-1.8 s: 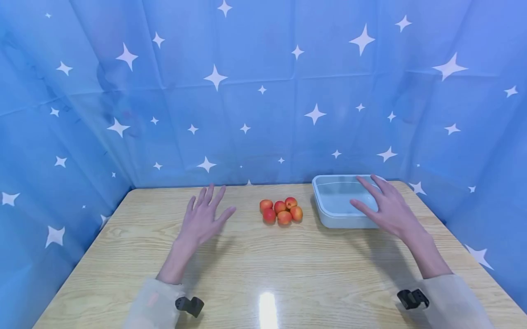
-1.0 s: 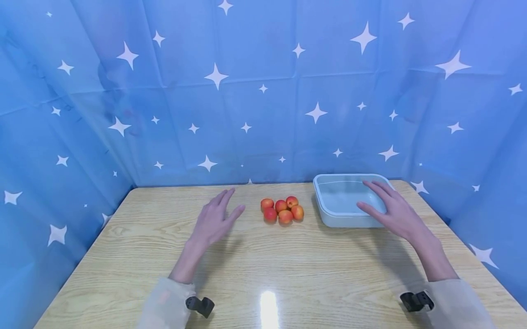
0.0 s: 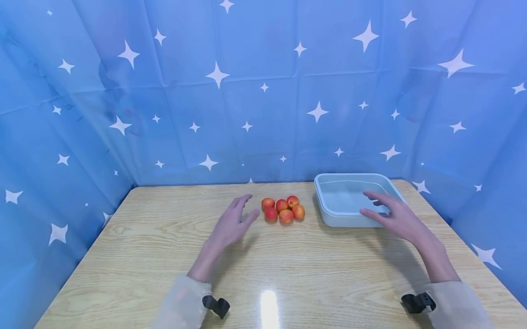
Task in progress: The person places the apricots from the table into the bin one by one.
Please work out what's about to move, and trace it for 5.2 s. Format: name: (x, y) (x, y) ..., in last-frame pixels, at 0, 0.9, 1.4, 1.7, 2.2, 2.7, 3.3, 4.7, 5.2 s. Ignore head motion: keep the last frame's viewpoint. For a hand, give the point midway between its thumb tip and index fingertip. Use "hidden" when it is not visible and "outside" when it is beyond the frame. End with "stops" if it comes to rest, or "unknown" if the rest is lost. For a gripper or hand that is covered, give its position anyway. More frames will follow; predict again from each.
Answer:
red-orange apricot: (271, 215) (271, 215) (271, 214) (272, 214) (271, 215) (271, 214) (272, 208) (298, 198) (311, 197)
left hand: (262, 203) (274, 207) (279, 211) (281, 213) (280, 215) (280, 214) (281, 207) (308, 198) (320, 197)
right hand: (371, 202) (374, 213) (375, 215) (375, 215) (375, 216) (375, 216) (374, 216) stops

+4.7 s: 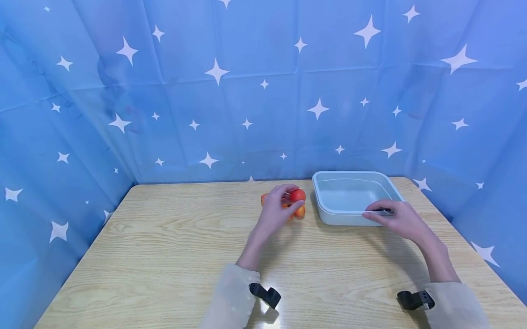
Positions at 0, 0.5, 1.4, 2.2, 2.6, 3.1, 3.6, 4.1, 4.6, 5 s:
red-orange apricot: (298, 196) (310, 196) (326, 196) (344, 194) stops
left hand: (308, 196) (320, 195) (336, 196) (340, 197) (339, 197) (333, 197) (317, 193) (301, 191) (287, 190) (278, 192)

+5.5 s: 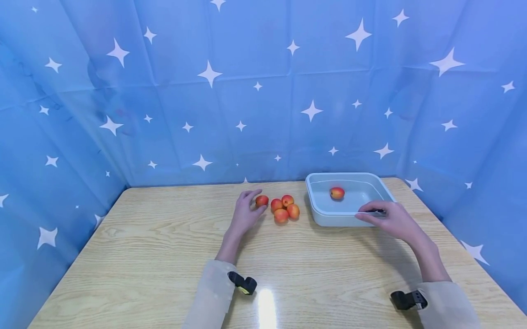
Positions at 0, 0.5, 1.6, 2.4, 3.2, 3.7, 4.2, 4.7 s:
red-orange apricot: (262, 201) (261, 203) (262, 199) (282, 195) (304, 193) (317, 195) (327, 200) (321, 194)
left hand: (271, 198) (271, 203) (272, 198) (291, 194) (314, 192) (328, 195) (336, 199) (337, 199)

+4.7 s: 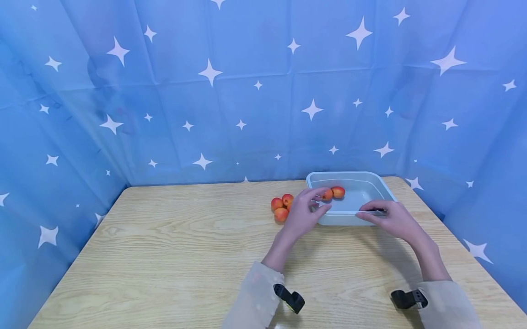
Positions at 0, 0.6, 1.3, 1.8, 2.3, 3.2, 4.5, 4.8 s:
red-orange apricot: (281, 215) (281, 215) (281, 215) (281, 215) (281, 215) (280, 217) (280, 206) (283, 203)
left hand: (338, 198) (328, 197) (311, 199) (301, 202) (294, 211) (290, 217) (290, 205) (293, 202)

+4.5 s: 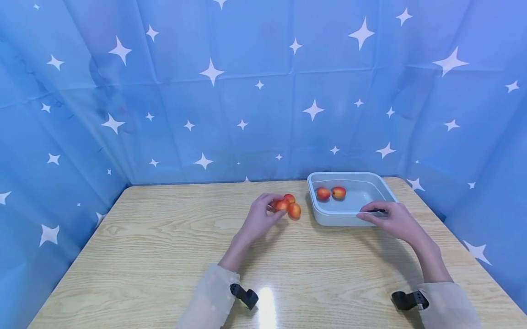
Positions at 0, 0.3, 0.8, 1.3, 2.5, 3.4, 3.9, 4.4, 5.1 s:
red-orange apricot: (282, 207) (284, 203) (292, 198) (302, 195) (328, 197) hidden hidden hidden hidden
left hand: (291, 206) (294, 202) (300, 198) (311, 194) (338, 197) (332, 196) (319, 193) (310, 192) (293, 193)

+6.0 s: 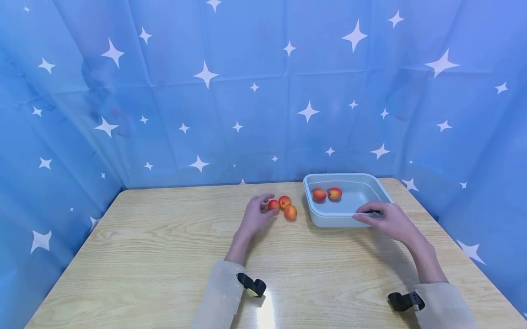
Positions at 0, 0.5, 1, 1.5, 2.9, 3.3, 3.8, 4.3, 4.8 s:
red-orange apricot: (273, 206) (272, 206) (271, 206) (273, 200) (304, 194) (314, 195) (330, 208) stops
left hand: (283, 204) (282, 206) (280, 205) (282, 198) (315, 193) (325, 194) (339, 200) (341, 199) (330, 197)

